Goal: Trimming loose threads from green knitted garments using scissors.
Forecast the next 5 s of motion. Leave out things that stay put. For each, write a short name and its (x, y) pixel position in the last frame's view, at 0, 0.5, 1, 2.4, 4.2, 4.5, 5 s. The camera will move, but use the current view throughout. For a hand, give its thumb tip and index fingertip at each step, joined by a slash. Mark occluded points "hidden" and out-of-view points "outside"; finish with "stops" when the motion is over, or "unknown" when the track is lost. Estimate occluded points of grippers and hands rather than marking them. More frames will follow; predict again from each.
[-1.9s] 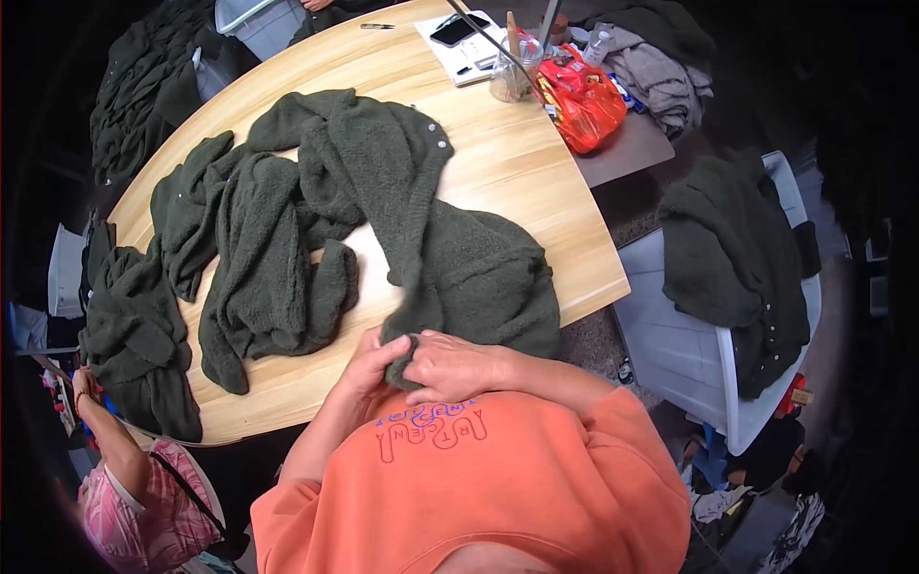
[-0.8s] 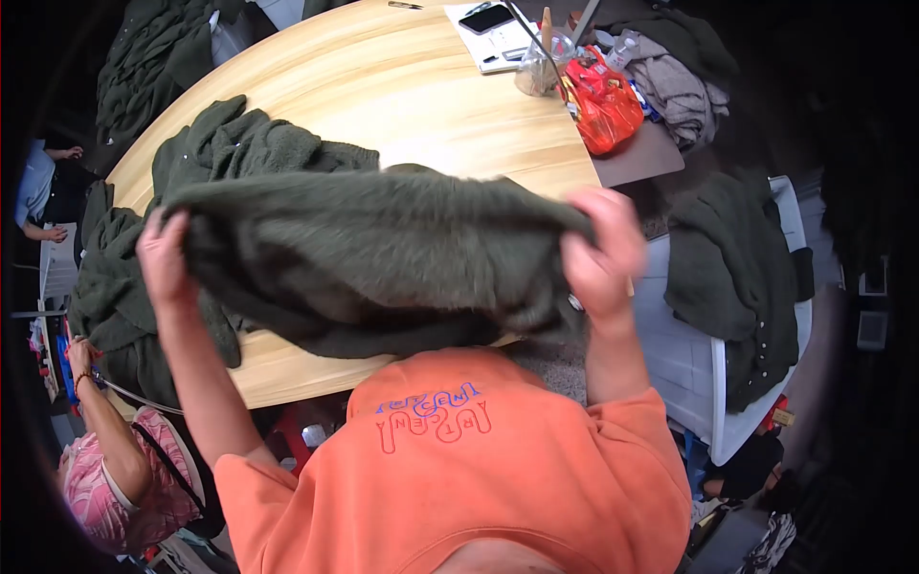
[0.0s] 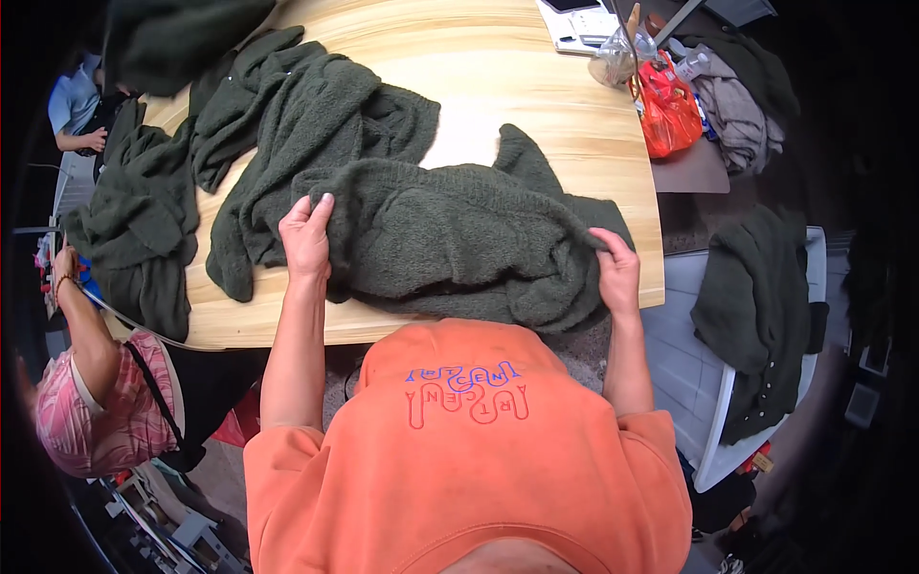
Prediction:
dark green knitted cardigan: (459, 241) (481, 229) (476, 223) (464, 200) (449, 235) (477, 217) (473, 214)
left hand: (330, 196)/(333, 194) (464, 249)/(467, 243) (456, 260)/(460, 259) (428, 242)/(434, 233) (267, 218)/(261, 193) (470, 262)/(468, 246) (476, 273)/(471, 273)
right hand: (603, 246)/(597, 227) (478, 326)/(465, 310) (485, 267)/(478, 262) (459, 233)/(453, 231) (521, 237)/(516, 236) (509, 244)/(502, 240) (480, 259)/(479, 257)

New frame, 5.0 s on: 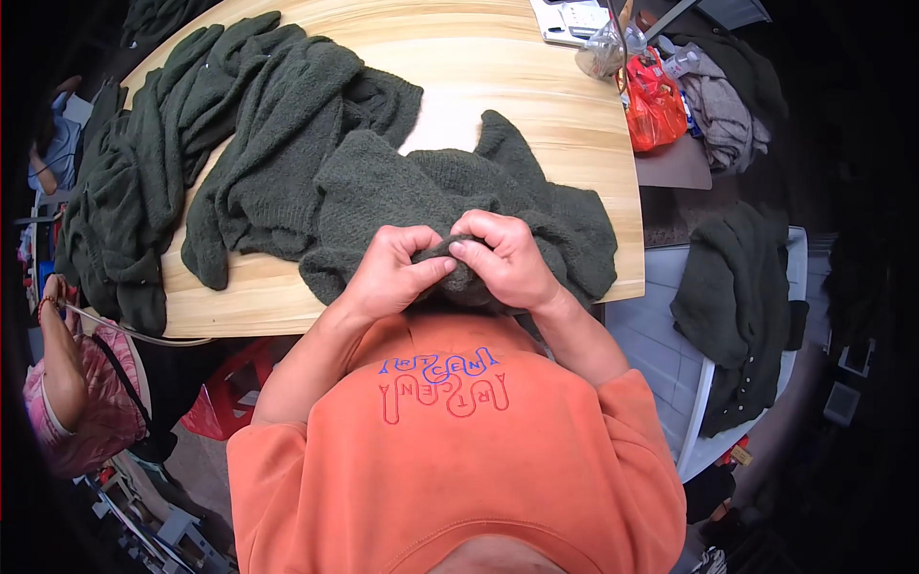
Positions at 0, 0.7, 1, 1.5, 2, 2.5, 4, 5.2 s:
dark green knitted cardigan: (448, 201) (456, 212) (459, 221) (477, 228) (484, 230) (478, 228) (467, 211) (467, 201)
left hand: (450, 262)/(445, 262) (444, 264)/(443, 259) (453, 277)/(452, 275) (409, 240)/(416, 238) (379, 225)/(396, 214) (406, 231)/(414, 222) (442, 263)/(450, 258) (438, 257)/(436, 252)
right hand: (454, 247)/(454, 245) (461, 258)/(455, 261) (463, 270)/(460, 263) (508, 277)/(513, 246) (505, 295)/(499, 269) (545, 271)/(544, 256) (477, 275)/(476, 262) (467, 266)/(461, 241)

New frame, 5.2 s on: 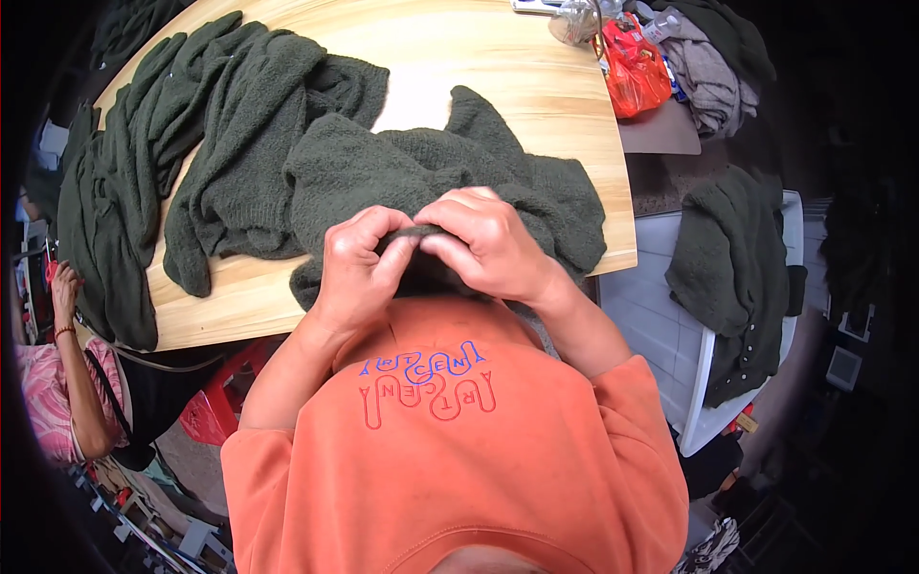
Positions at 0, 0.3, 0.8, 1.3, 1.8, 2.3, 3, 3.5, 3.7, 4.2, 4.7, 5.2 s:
dark green knitted cardigan: (434, 175) (434, 178) (445, 190) (439, 192) (432, 187) stops
left hand: (407, 237)/(404, 232) (420, 242)/(413, 245) (365, 187)/(366, 198) (348, 193)/(351, 193) (434, 239)/(432, 247) (404, 239)/(416, 222) (393, 236)/(406, 224) (393, 235)/(402, 228) (392, 235)/(405, 227) (397, 258)/(409, 246) (375, 227)/(374, 221) (400, 238)/(396, 245)
right hand: (438, 244)/(429, 217) (430, 232)/(429, 230) (472, 268)/(475, 242) (532, 248)/(527, 231) (443, 277)/(439, 268) (435, 238)/(429, 229) (432, 242)/(432, 231) (429, 238)/(428, 234) (434, 235)/(436, 236) (436, 241)/(428, 234) (472, 204)/(462, 183) (416, 246)/(416, 241)

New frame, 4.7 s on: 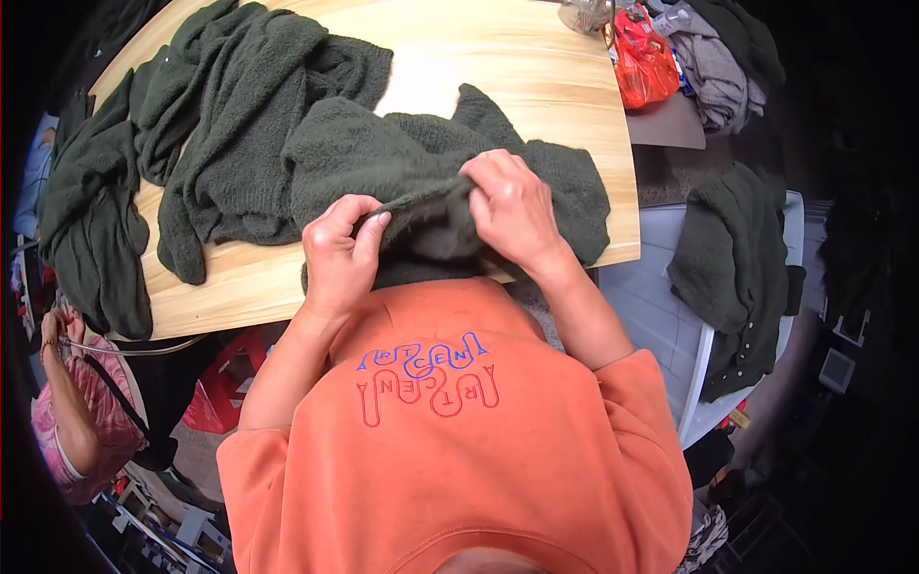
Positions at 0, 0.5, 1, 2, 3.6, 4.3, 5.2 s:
dark green knitted cardigan: (435, 175) (440, 172) (444, 182) (441, 184) (440, 174) (438, 169) (499, 197)
left hand: (380, 217)/(378, 211) (406, 229)/(402, 237) (359, 180)/(362, 196) (369, 228)/(369, 241) (377, 214)/(375, 210) (379, 219)/(372, 214) (469, 148)/(486, 132)
right hand: (480, 194)/(470, 173) (422, 238)/(423, 232) (470, 248)/(472, 220) (388, 271)/(383, 256) (415, 226)/(402, 211) (409, 219)/(393, 209) (378, 337)/(354, 303)

